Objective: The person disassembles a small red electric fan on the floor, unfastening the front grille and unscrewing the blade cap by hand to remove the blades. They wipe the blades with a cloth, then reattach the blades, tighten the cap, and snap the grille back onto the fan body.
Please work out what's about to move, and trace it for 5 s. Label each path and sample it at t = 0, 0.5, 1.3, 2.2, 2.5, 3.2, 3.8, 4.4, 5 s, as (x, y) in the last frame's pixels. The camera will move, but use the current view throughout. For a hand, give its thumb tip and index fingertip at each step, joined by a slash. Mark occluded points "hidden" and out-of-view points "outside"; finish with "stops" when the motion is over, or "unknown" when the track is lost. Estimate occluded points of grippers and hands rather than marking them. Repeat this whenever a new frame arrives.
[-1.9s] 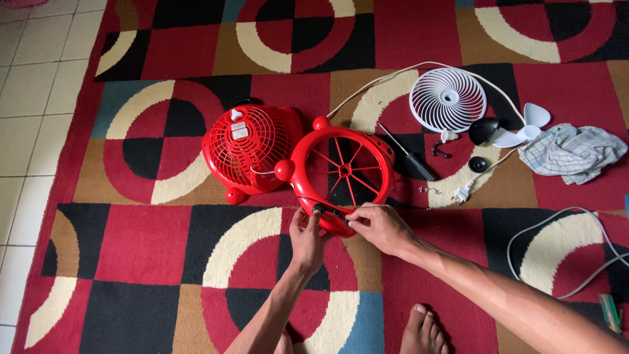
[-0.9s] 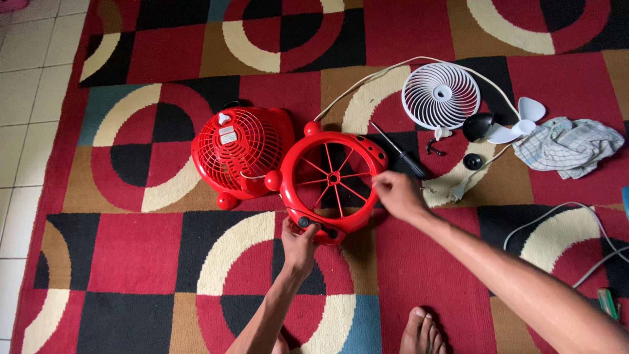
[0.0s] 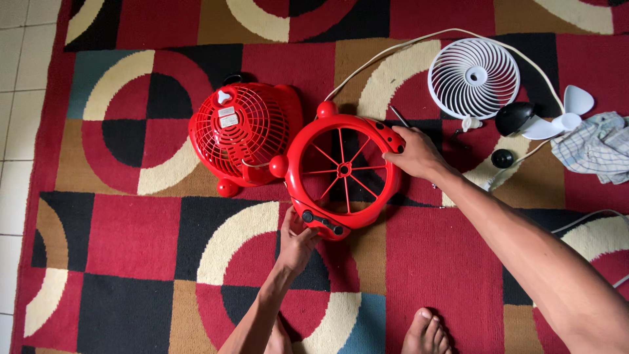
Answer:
red spoked fan front frame: (344, 171) (367, 162) (371, 156) (372, 155) (382, 152) (379, 136) (357, 143) (378, 152) (392, 154)
black plastic spot insert: (322, 222) (334, 208) (336, 201) (365, 181) (389, 181) (441, 150) (368, 129) (338, 130) (343, 127)
left hand: (314, 229)/(305, 203) (327, 212)/(320, 185) (330, 207)/(320, 177) (336, 214)/(302, 168) (337, 199)/(348, 166) (345, 102)/(345, 64) (327, 146)/(319, 96) (322, 167)/(317, 115) (335, 176)/(327, 120)
right hand: (384, 155)/(394, 126) (412, 154)/(428, 125) (346, 221)/(345, 198) (372, 195)/(372, 190) (402, 193)/(401, 189) (475, 128)/(469, 134) (375, 126)/(369, 122) (338, 132)/(335, 127) (349, 131)/(348, 124)

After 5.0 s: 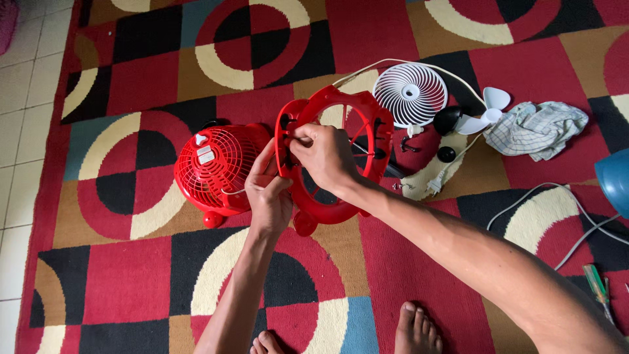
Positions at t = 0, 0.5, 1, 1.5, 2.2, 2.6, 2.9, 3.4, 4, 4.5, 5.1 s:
red spoked fan front frame: (332, 157) (335, 156) (346, 160) (342, 155) (338, 153) (345, 160) (352, 160) (351, 145) (324, 142) (319, 142) (316, 167)
left hand: (289, 181)/(276, 138) (291, 170)/(274, 141) (284, 170)/(271, 141) (291, 171)/(274, 139) (291, 170)/(273, 140) (282, 172)/(267, 144) (277, 173)/(262, 148) (284, 177)/(262, 149) (338, 200)/(319, 149) (343, 183)/(327, 143) (264, 163)/(239, 148)
right hand: (291, 142)/(291, 138) (291, 139)/(293, 137) (298, 142)/(292, 129) (305, 143)/(303, 135) (299, 143)/(298, 135) (291, 148)/(296, 138) (286, 147)/(307, 113) (283, 187)/(289, 165) (351, 171)/(340, 169) (367, 167)/(348, 160) (391, 139)/(373, 135)

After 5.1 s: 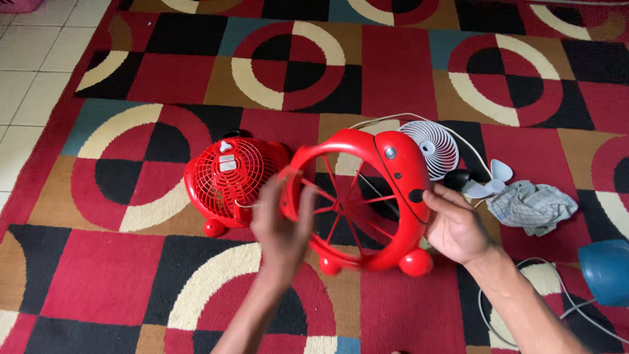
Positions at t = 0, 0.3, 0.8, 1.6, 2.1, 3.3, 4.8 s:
red spoked fan front frame: (352, 204) (363, 225) (368, 221) (366, 222) (362, 224) (335, 229) (353, 217)
black-handled screwdriver: (392, 206) (392, 206) (392, 206) (392, 206) (392, 206) (391, 200) (473, 165)
left hand: (315, 192)/(294, 172) (261, 194)/(282, 198) (268, 205)/(281, 209) (273, 195)/(288, 198) (277, 200)/(292, 201) (267, 212)/(278, 212) (293, 198)/(298, 205)
right hand: (430, 194)/(413, 186) (447, 192)/(429, 187) (464, 186)/(435, 186) (453, 196)/(428, 187) (437, 193)/(424, 194) (403, 220)/(411, 206) (430, 184)/(434, 177)

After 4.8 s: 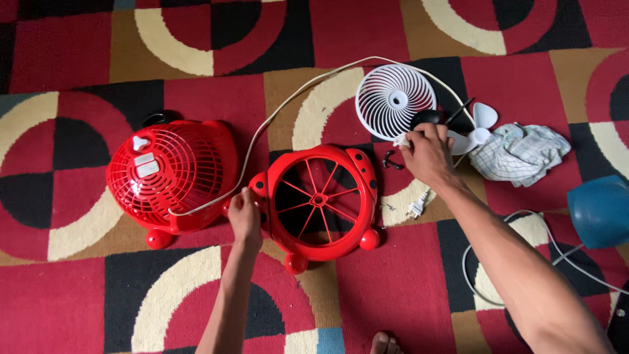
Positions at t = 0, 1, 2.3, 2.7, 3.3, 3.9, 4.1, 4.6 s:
black-handled screwdriver: (452, 117) (439, 130) stops
small white plastic cap: (401, 141) (309, 204) (308, 202) (308, 202) (308, 202) (308, 202) (308, 202) (302, 200)
small metal screw: hidden hidden hidden hidden hidden (388, 209) (384, 206) (316, 195)
left hand: (245, 189)/(254, 194) (319, 239)/(305, 218) (317, 236)/(308, 218) (308, 228)/(307, 212) (297, 223)/(294, 208) (297, 224)/(298, 207) (302, 225)/(300, 204) (305, 222)/(305, 195)
right hand: (403, 148)/(408, 139) (318, 199)/(309, 199) (328, 194)/(312, 181) (398, 201)/(395, 196) (393, 214)/(396, 212) (391, 213)/(393, 211) (390, 206)/(390, 203) (321, 197)/(321, 192)

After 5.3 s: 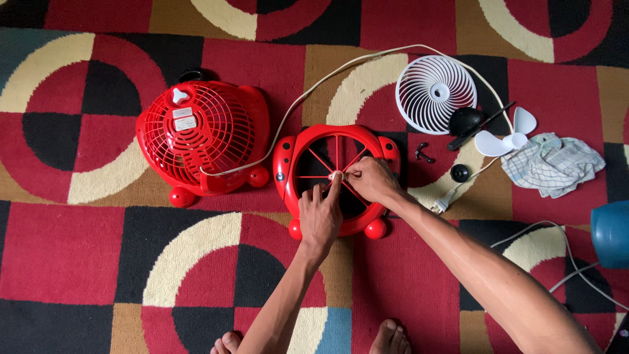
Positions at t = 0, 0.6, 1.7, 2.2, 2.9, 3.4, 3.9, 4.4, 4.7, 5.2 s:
black-handled screwdriver: (479, 128) (479, 128) (480, 127) (481, 125) (382, 160) (375, 159) (373, 159) (373, 159) (374, 160) (366, 161)
black plastic dome cover: (466, 122) (466, 122) (466, 122) (469, 101) (487, 109) stops
right hand: (347, 176)/(348, 173) (344, 174)/(346, 173) (469, 154)/(456, 136) (469, 139)/(470, 119) (395, 159)/(401, 134) (385, 160)/(390, 136) (382, 159)/(387, 137) (383, 160)/(387, 137) (381, 161)/(384, 139) (363, 164)/(374, 150)

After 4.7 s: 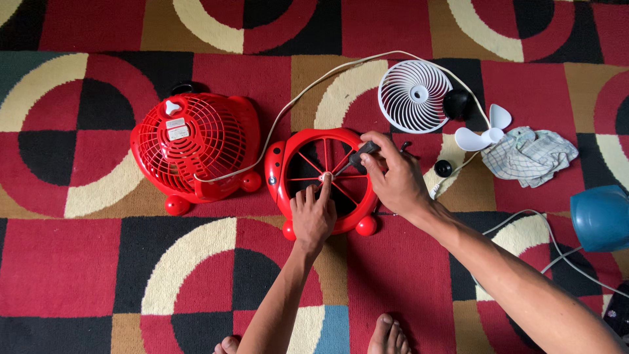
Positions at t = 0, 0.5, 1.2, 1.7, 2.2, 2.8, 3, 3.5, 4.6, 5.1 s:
black-handled screwdriver: (358, 157) (351, 159) (344, 167) (345, 169) (346, 170) (345, 169) (345, 172) (343, 174) stops
right hand: (364, 157)/(364, 136) (347, 161)/(357, 148) (345, 161)/(349, 140) (345, 165)/(360, 152) (350, 164)/(358, 145) (360, 170)/(363, 157) (350, 169)/(348, 151) (356, 170)/(347, 157) (366, 172)/(368, 173) (358, 175)/(370, 175)

